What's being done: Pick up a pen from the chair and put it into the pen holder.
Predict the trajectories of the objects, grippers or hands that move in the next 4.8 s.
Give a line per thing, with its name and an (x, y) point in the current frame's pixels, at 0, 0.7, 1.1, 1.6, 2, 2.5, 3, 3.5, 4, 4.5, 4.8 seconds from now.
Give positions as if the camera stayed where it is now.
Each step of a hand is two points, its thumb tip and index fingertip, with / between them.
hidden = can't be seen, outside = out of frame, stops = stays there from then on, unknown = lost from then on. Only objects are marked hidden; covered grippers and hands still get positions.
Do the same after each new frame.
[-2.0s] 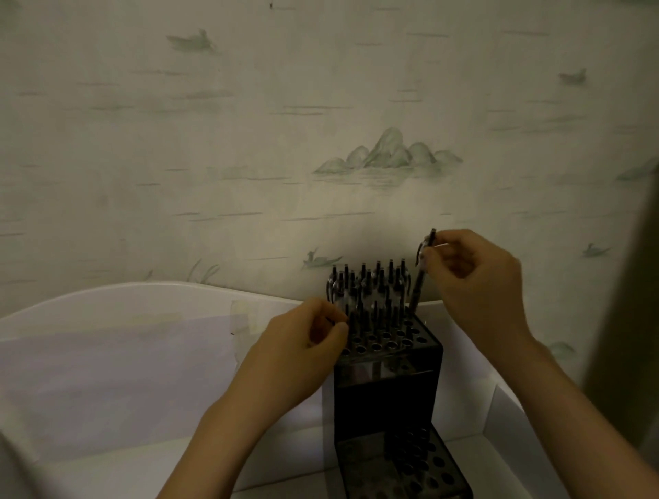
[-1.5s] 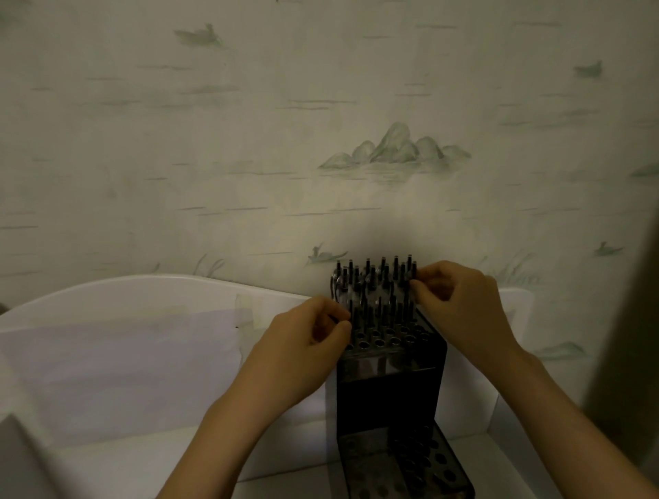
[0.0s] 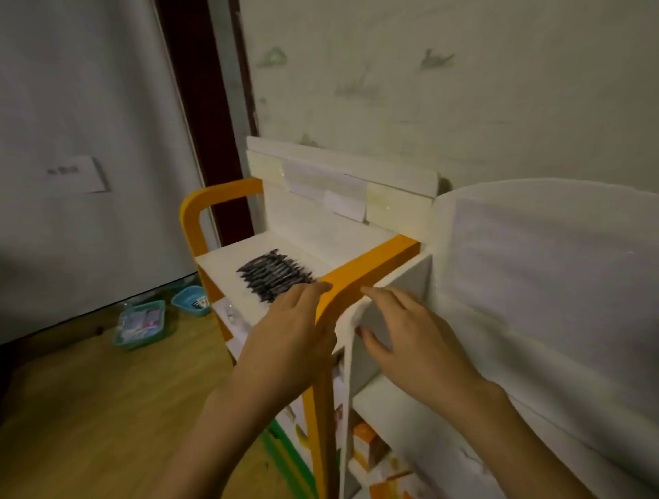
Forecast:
bunch of black click pens: hidden hidden hidden hidden (256, 264) (262, 266) (263, 251) (257, 230) (265, 201) (302, 228) (386, 317)
left hand: (337, 316)/(334, 276) (159, 252)/(156, 222) (220, 232)/(223, 213) (256, 255)/(255, 250) (262, 264)/(261, 257) (265, 266)/(266, 256) (264, 252)/(262, 252) (262, 231)/(263, 228) (266, 200)/(272, 205) (313, 227)/(308, 234) (411, 330)/(421, 337)
right hand: (356, 323)/(360, 282) (198, 259)/(206, 236) (242, 245)/(253, 232) (262, 245)/(274, 237) (260, 246)/(273, 239) (260, 247)/(273, 241) (262, 242)/(275, 235) (262, 224)/(277, 214) (262, 208)/(278, 193) (302, 266)/(339, 238) (420, 445)/(523, 420)

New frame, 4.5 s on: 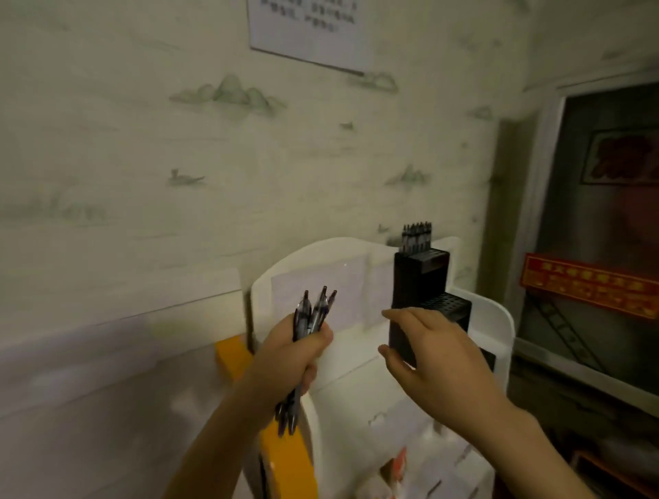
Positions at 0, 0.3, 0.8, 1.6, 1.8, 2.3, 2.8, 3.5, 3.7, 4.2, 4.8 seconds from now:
bunch of black click pens: (302, 350) (427, 318) (446, 291) (423, 259) (414, 257) (399, 259) (400, 257) (414, 256) (417, 255) (410, 258) (410, 257)
black and clear click pen: hidden hidden hidden hidden (431, 233) (428, 224) (418, 235) (418, 238) stops
black and clear click pen: hidden hidden hidden hidden hidden hidden hidden (420, 239) (425, 238) (430, 226) (422, 240)
left hand: (335, 327)/(327, 341) (451, 302)/(446, 307) (462, 281)/(457, 283) (436, 255)/(432, 250) (425, 255)/(424, 252) (407, 253)/(404, 259) (407, 253)/(406, 258) (421, 252)/(428, 251) (425, 252)/(431, 249) (418, 252)/(418, 257) (418, 251)/(418, 257)
right hand: (385, 344)/(386, 304) (498, 316)/(495, 283) (488, 280)/(483, 259) (432, 239)/(432, 244) (433, 224)/(431, 228) (425, 219)/(427, 212) (414, 231)/(415, 226) (426, 232)/(420, 235) (427, 229)/(423, 231) (429, 218)/(428, 218) (418, 236)/(422, 232)

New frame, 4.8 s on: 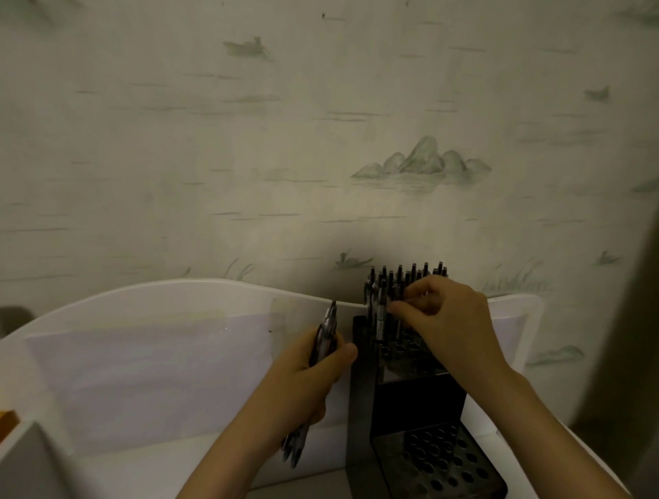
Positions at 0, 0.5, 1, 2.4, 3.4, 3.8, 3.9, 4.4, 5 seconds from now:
bunch of black click pens: (318, 362) (358, 361) (361, 353) (351, 337) hidden hidden hidden hidden hidden
black and clear click pen: hidden hidden (407, 328) (409, 313) hidden hidden hidden hidden hidden
black and clear click pen: hidden hidden hidden hidden (461, 273) (446, 284) (444, 283) (426, 310) hidden
black and clear click pen: hidden hidden hidden hidden (347, 324) (359, 321) (358, 320) (365, 318) (406, 317)
left hand: (353, 348)/(337, 368) (388, 362)/(383, 358) (395, 360)/(376, 363) (370, 338)/(370, 355) (364, 323)/(378, 332) (366, 326)/(366, 338) (363, 326)/(364, 336) (364, 325)/(377, 333) (409, 328)/(415, 336)
right hand: (387, 303)/(402, 293) (359, 342)/(367, 338) (433, 293)/(427, 294) (407, 307)/(421, 296) (487, 251)/(484, 245) (457, 264)/(457, 257) (453, 263)/(454, 255) (423, 294)/(429, 286) (419, 308)/(417, 302)

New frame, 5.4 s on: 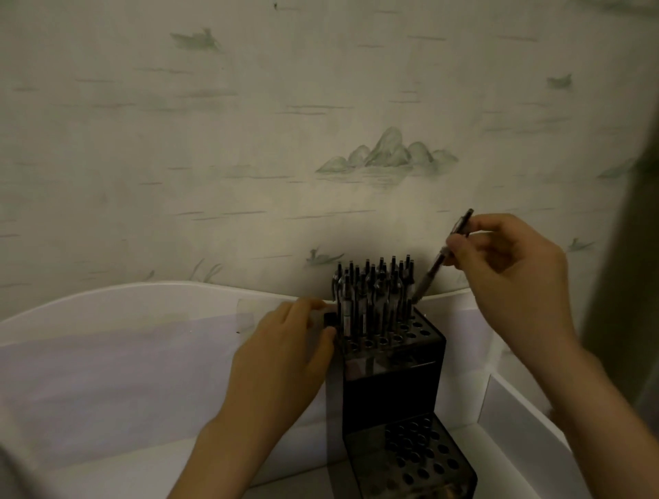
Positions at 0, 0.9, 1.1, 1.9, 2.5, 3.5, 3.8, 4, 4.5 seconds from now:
black and clear click pen: (443, 256) (408, 303) (407, 305) hidden hidden hidden hidden hidden hidden
left hand: (331, 327)/(328, 302) (315, 348)/(311, 306) (314, 351)/(308, 309) outside unknown
right hand: (450, 241)/(455, 235) (403, 292)/(410, 279) (401, 289)/(412, 259) outside unknown

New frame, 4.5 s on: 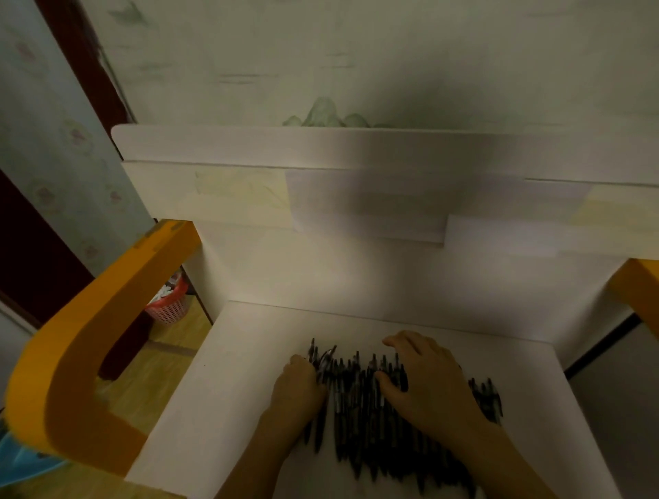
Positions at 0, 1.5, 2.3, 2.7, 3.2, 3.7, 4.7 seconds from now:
bunch of black click pens: (318, 391) (418, 294) hidden hidden hidden hidden outside
left hand: (319, 379)/(308, 367) (443, 316)/(438, 307) unknown
right hand: (377, 370)/(383, 336) (572, 355)/(615, 297) unknown

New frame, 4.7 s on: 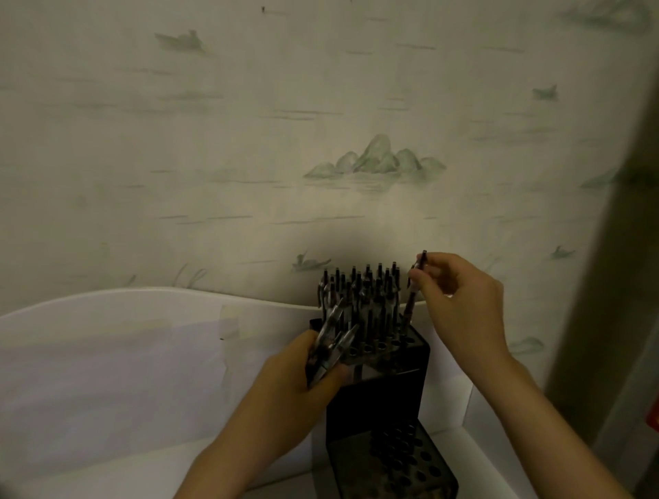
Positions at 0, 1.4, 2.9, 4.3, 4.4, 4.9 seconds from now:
bunch of black click pens: (327, 348) (288, 359) (285, 362) (283, 377) (284, 375) (289, 373)
black and clear click pen: (413, 292) hidden (369, 301) stops
black and clear click pen: hidden (370, 304) (333, 329) stops
left hand: (343, 365)/(334, 367) (309, 370)/(294, 380) (303, 379)/(296, 392) (303, 378)/(284, 398) (304, 376)/(284, 396) (305, 380)/(295, 394)
right hand: (411, 274)/(415, 263) (388, 288)/(383, 279) (332, 328)/(341, 315) (345, 304)/(352, 294) (345, 302)/(352, 296) (347, 326)/(357, 322)

